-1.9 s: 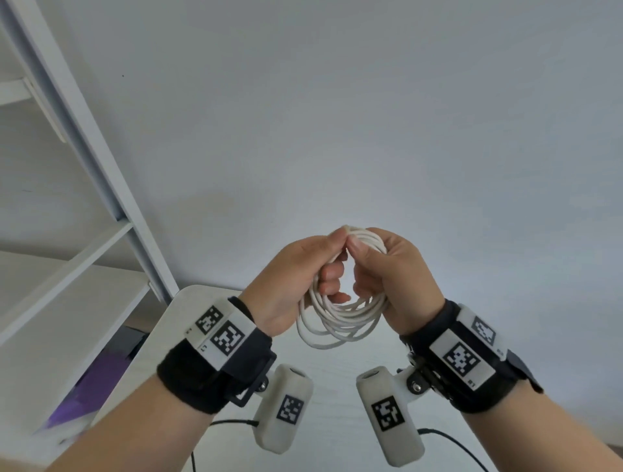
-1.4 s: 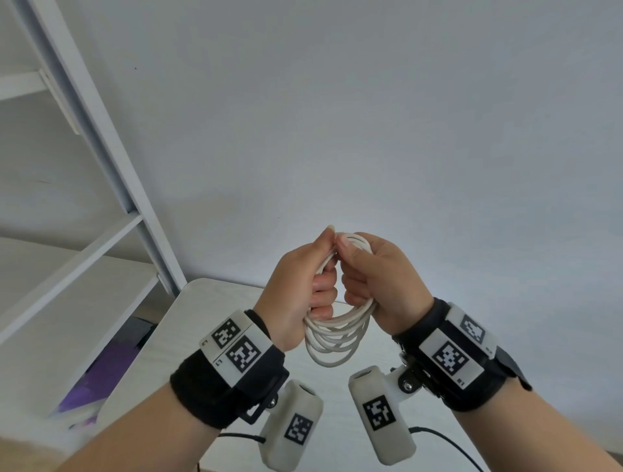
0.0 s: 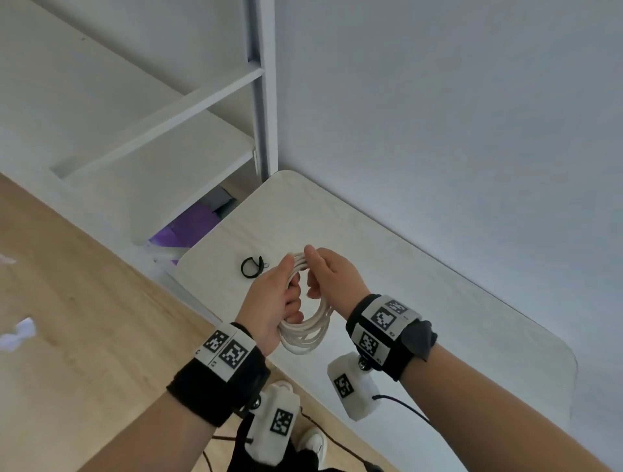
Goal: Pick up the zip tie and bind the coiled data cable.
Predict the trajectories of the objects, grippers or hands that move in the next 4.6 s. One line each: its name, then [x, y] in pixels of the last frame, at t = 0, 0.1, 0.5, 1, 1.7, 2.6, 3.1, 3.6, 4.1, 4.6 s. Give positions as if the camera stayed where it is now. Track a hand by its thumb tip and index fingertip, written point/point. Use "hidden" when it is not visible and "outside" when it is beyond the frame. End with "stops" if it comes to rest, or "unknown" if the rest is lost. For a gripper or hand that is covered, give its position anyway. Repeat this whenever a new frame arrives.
coiled white data cable: [307, 307] [293, 300] [239, 298] [208, 307] [263, 279] [586, 290] [585, 271] [571, 273] [590, 268] [542, 208]
black strap cable tie: [253, 267] [253, 267] [253, 267] [248, 266] [330, 256] [621, 215] outside outside outside [583, 169]
left hand: [295, 255]/[297, 281] [281, 251]/[282, 275] [229, 260]/[224, 280] [199, 269]/[195, 291] [263, 235]/[254, 263] outside/[560, 264] outside/[575, 248] outside/[570, 256] outside/[592, 248] [592, 136]/[552, 188]
right hand: [306, 245]/[305, 270] [298, 242]/[289, 261] [300, 224]/[284, 233] [261, 271]/[256, 267] [337, 253]/[333, 250] [579, 219]/[601, 208] outside [581, 235]/[617, 238] outside/[565, 246] [618, 272]/[579, 282]

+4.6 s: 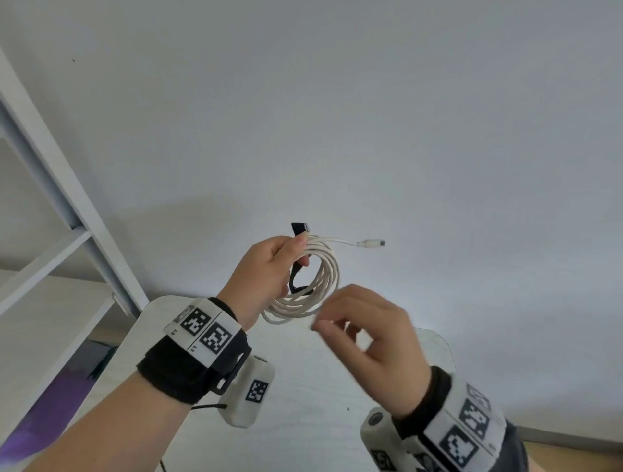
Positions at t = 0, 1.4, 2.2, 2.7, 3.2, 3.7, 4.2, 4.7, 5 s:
coiled white data cable: [304, 280] [305, 317] [321, 344] [324, 349] [322, 352] [324, 348] [321, 345] [327, 345] [329, 347]
black strap cable tie: [297, 259] [312, 280] [334, 311] [343, 314] [337, 316] [340, 308] [338, 291] [341, 295] [341, 295]
left hand: [305, 232]/[303, 266] [313, 265]/[313, 295] [332, 296]/[321, 323] [350, 303]/[329, 325] [336, 303]/[335, 329] [335, 301]/[334, 328] [331, 288]/[349, 300] [330, 296]/[346, 285] [330, 300]/[351, 296]
right hand: [324, 318]/[318, 329] [314, 290]/[316, 287] [332, 299]/[320, 287] [335, 307]/[329, 297] [343, 293]/[333, 292] [349, 282]/[340, 273] [350, 257]/[343, 251] [352, 257]/[346, 253] [355, 258]/[349, 254]

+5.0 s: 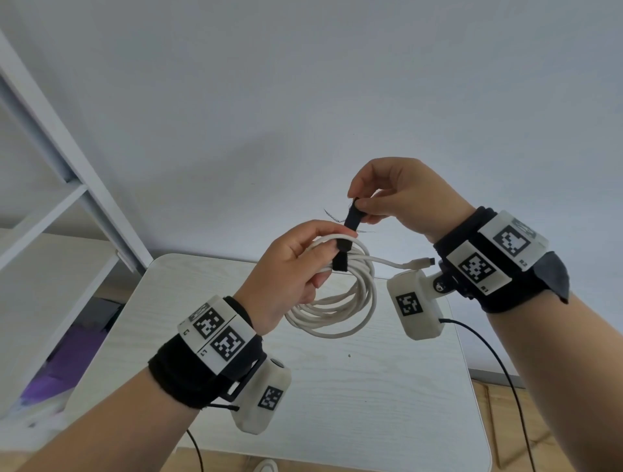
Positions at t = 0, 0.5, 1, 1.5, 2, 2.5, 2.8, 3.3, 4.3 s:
coiled white data cable: [332, 289] [331, 288] [334, 282] [340, 279] [339, 287] [331, 284] [327, 281] [326, 284] [321, 271]
black strap cable tie: [345, 239] [342, 249] [347, 237] [350, 245] [351, 248] [345, 244] [339, 241] [335, 243] [331, 226]
left hand: [333, 243]/[354, 239] [332, 233]/[338, 227] [337, 230]/[346, 210] [349, 238]/[355, 224] [345, 235]/[338, 255] [335, 229]/[334, 248] [324, 221]/[325, 245] [323, 217]/[316, 249] [349, 220]/[328, 235]
right hand: [359, 203]/[353, 197] [350, 232]/[342, 229] [343, 209]/[351, 208] [336, 223]/[343, 224] [337, 220]/[331, 218] [337, 216]/[333, 212] [346, 205]/[340, 204] [338, 208]/[331, 206] [339, 236]/[347, 222]

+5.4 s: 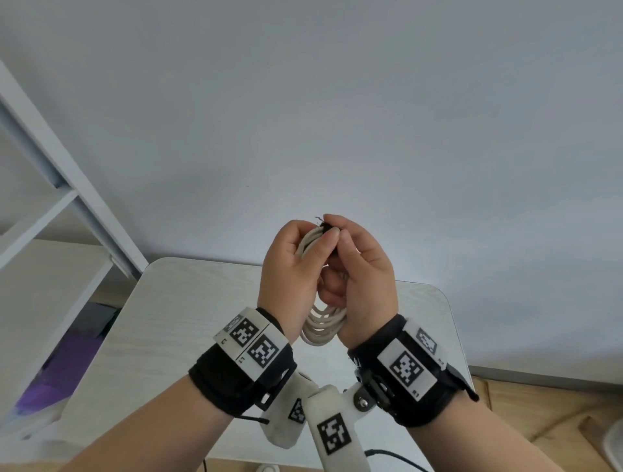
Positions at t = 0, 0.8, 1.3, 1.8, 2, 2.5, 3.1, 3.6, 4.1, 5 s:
coiled white data cable: [322, 289] [316, 272] [312, 327] [304, 350] [304, 352] [297, 353] [297, 354] [299, 351] [299, 351] [309, 325]
black strap cable tie: [328, 231] [314, 220] [313, 292] [308, 324] [306, 328] [300, 329] [299, 328] [300, 324] [300, 324] [313, 297]
left hand: [338, 228]/[328, 240] [319, 220]/[312, 234] [309, 278]/[310, 292] [309, 319]/[305, 330] [305, 326]/[302, 327] [299, 327]/[295, 321] [298, 329]/[292, 310] [299, 322]/[288, 304] [294, 343]/[288, 314] [310, 307]/[309, 303]
right hand: [339, 235]/[322, 224] [344, 232]/[315, 221] [318, 291]/[309, 288] [315, 326]/[306, 321] [315, 329]/[307, 323] [312, 330]/[306, 326] [308, 331]/[306, 321] [309, 326]/[316, 309] [305, 349]/[320, 319] [321, 310]/[316, 306]

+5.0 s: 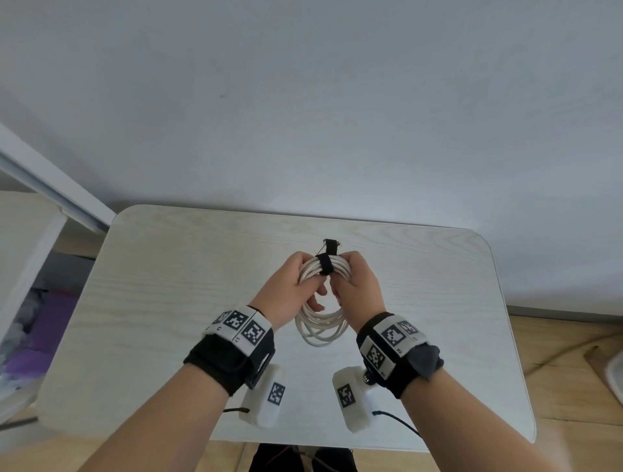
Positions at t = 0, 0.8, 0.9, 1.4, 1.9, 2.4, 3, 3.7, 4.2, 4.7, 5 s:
coiled white data cable: [323, 299] [323, 290] [323, 291] [321, 300] [320, 317] [316, 332] [314, 344] [319, 319] [335, 300] [339, 297] [341, 290]
black strap cable tie: [327, 259] [326, 224] [327, 226] [332, 229] [341, 247] [342, 253] [338, 269] [333, 252] [377, 252] [369, 234] [361, 236]
left hand: [323, 273]/[322, 268] [326, 234]/[323, 224] [325, 238]/[324, 227] [321, 242]/[319, 232] [333, 260]/[338, 240] [329, 267]/[342, 258] [333, 269]/[336, 273] [327, 237]/[324, 249] [370, 243]/[349, 243] [379, 246]/[358, 238] [357, 249]/[347, 232]
right hand: [337, 275]/[332, 271] [333, 238]/[339, 242] [338, 223]/[344, 240] [344, 221]/[332, 234] [337, 234]/[332, 250] [345, 223]/[342, 245] [333, 247]/[339, 258] [326, 266]/[327, 269] [355, 254]/[358, 238] [368, 248]/[365, 228] [348, 264]/[362, 224]

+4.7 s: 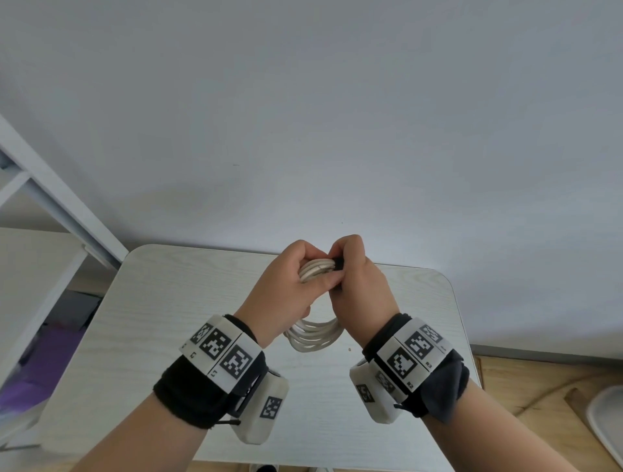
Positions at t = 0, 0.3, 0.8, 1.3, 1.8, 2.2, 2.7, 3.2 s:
coiled white data cable: [315, 306] [317, 301] [319, 305] [308, 335] [303, 350] stops
black strap cable tie: [338, 264] [333, 265] [321, 256] [315, 293] [306, 316] [305, 324] stops
left hand: [343, 271]/[330, 267] [330, 275]/[322, 263] [319, 262]/[331, 241] [318, 291]/[310, 293] [301, 317]/[294, 319] [295, 327]/[290, 325] [296, 341]/[293, 326] [302, 332]/[296, 310]
right hand: [338, 275]/[334, 259] [324, 286]/[333, 257] [330, 263]/[334, 259] [322, 295]/[323, 295] [312, 317]/[316, 325] [310, 327]/[312, 332] [307, 329]/[314, 318] [308, 329]/[316, 312]

